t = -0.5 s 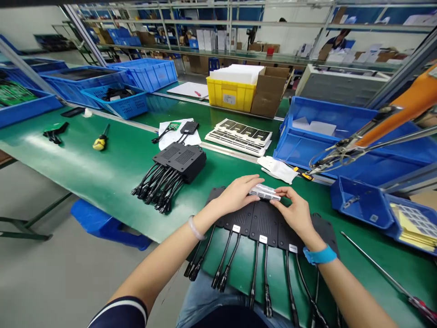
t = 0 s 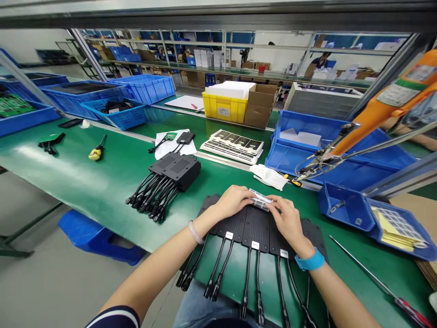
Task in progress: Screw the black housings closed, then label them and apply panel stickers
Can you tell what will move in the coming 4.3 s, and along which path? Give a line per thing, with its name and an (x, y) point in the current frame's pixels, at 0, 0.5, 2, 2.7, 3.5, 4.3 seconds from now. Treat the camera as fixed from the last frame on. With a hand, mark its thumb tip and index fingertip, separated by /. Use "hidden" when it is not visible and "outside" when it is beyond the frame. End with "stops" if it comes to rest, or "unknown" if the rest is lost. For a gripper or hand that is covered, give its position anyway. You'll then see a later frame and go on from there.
roll of small white labels: (262, 200) (259, 200) (248, 185) stops
black housing with two cables: (280, 237) (280, 237) (280, 237) (280, 237) (280, 237) (297, 239)
black housing with two cables: (313, 238) (313, 238) (313, 238) (313, 238) (313, 238) (329, 253)
left hand: (252, 202)/(256, 199) (251, 201)/(254, 199) (203, 265)/(201, 230) (205, 265)/(204, 233) (184, 241)/(196, 229) (305, 273)/(316, 208)
right hand: (268, 204)/(266, 200) (268, 205)/(266, 207) (208, 225)/(210, 229) (208, 224)/(210, 229) (239, 240)/(231, 232) (336, 282)/(333, 263)

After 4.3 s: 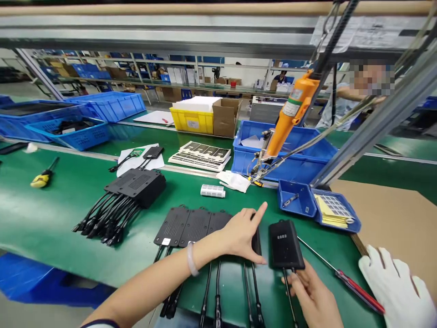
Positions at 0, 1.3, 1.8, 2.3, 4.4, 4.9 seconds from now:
black housing with two cables: (285, 244) (275, 250) stops
white sticker backing sheet: (203, 149) (203, 149) (203, 149) (203, 149) (201, 143) (237, 235)
left hand: (262, 268)/(266, 205) (197, 253)/(211, 198) (176, 255)/(191, 200) (174, 255)/(172, 209) (197, 141)/(199, 142) unknown
right hand: (288, 271)/(291, 254) (292, 273)/(293, 264) unknown

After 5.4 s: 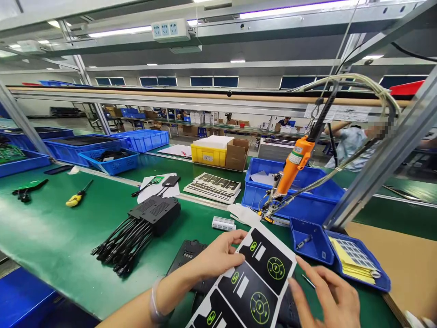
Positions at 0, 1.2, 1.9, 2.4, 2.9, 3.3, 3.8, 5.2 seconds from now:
white sticker backing sheet: (244, 287) (184, 269) (191, 271) stops
black and green panel sticker: (268, 261) (296, 273) (291, 288) (291, 289) stops
black and green panel sticker: (249, 297) (198, 279) (199, 270) stops
black and green panel sticker: (220, 317) (179, 263) (180, 267) stops
left hand: (249, 265)/(258, 247) (231, 241)/(237, 243) outside/(279, 314) outside/(282, 315) outside/(281, 315) outside/(282, 316) outside/(282, 316) outside/(282, 317)
right hand: (290, 281)/(293, 260) (310, 261)/(310, 263) (294, 264)/(296, 268) (294, 264)/(296, 268) (294, 265)/(296, 268) (293, 266)/(294, 267) (292, 266)/(293, 267) (291, 290)/(290, 263)

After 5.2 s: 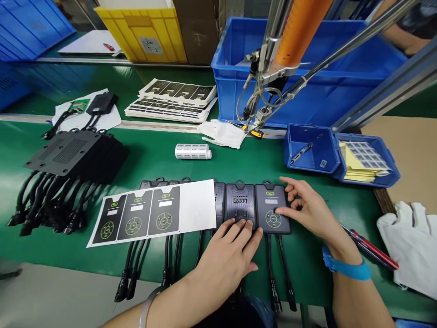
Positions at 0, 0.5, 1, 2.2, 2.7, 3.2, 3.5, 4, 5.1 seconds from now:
white sticker backing sheet: (157, 211) (163, 213) (151, 207) (144, 191) stops
black and green panel sticker: (272, 209) (267, 216) stops
black and green panel sticker: (165, 210) (166, 215) (156, 206) (239, 211) (241, 210) stops
black and green panel sticker: (136, 215) (132, 217) (128, 218) (129, 198) stops
black and green panel sticker: (110, 219) (100, 224) (93, 225) (97, 213) stops
left hand: (257, 264)/(261, 230) (172, 214)/(175, 180) (164, 201)/(162, 182) (206, 240)/(212, 219) (223, 253)/(223, 230) (225, 256)/(228, 232) (226, 256)/(228, 231) (227, 255)/(227, 230) (226, 261)/(228, 233)
right hand: (274, 207)/(276, 180) (266, 224)/(261, 195) (166, 195)/(159, 186) (249, 184)/(253, 187) (247, 185)/(251, 187) (247, 185)/(250, 189) (246, 187)/(249, 188) (246, 187)/(249, 189) (250, 188)/(252, 179)

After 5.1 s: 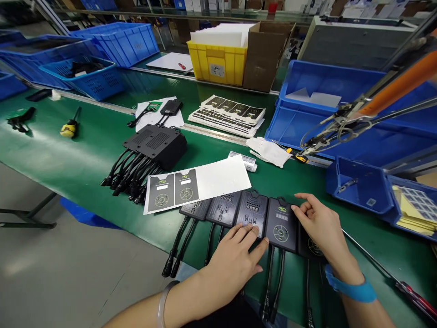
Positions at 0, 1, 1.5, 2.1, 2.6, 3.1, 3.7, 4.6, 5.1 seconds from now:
white sticker backing sheet: (197, 184) (199, 178) (215, 173) (211, 152) stops
black and green panel sticker: (186, 187) (193, 189) (213, 201) (252, 214) (252, 216) (251, 215) (251, 215) (251, 215) (250, 220)
black and green panel sticker: (161, 192) (167, 200) (191, 198) (190, 170) (190, 170) (190, 170) (190, 170) (190, 170) (182, 167)
left hand: (263, 269)/(269, 242) (183, 172)/(188, 174) (193, 151)/(197, 156) (226, 241)/(232, 226) (227, 243)/(232, 228) (231, 247)/(236, 230) (231, 246)/(236, 229) (230, 244)/(236, 228) (210, 183)/(211, 172)
right hand: (294, 206)/(294, 199) (209, 198)/(200, 194) (231, 218)/(215, 223) (262, 192)/(265, 196) (263, 194)/(266, 197) (263, 195)/(265, 198) (261, 195)/(263, 199) (262, 198)/(264, 195) (269, 198)/(271, 192)

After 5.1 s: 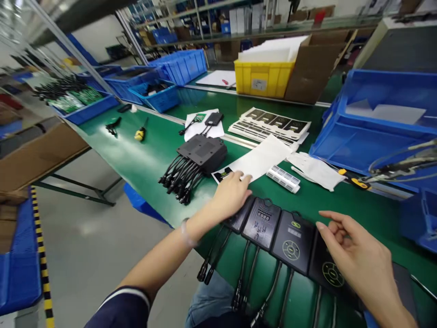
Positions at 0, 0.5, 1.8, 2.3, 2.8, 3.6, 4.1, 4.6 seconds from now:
black and green panel sticker: (223, 175) (237, 181) hidden (261, 223) stops
left hand: (248, 195)/(249, 183) (241, 160)/(239, 155) (273, 169)/(287, 159) (233, 246)/(239, 235) (239, 256)/(242, 235) (238, 251)/(244, 235) stops
right hand: (320, 225)/(320, 218) (315, 241)/(311, 232) unknown

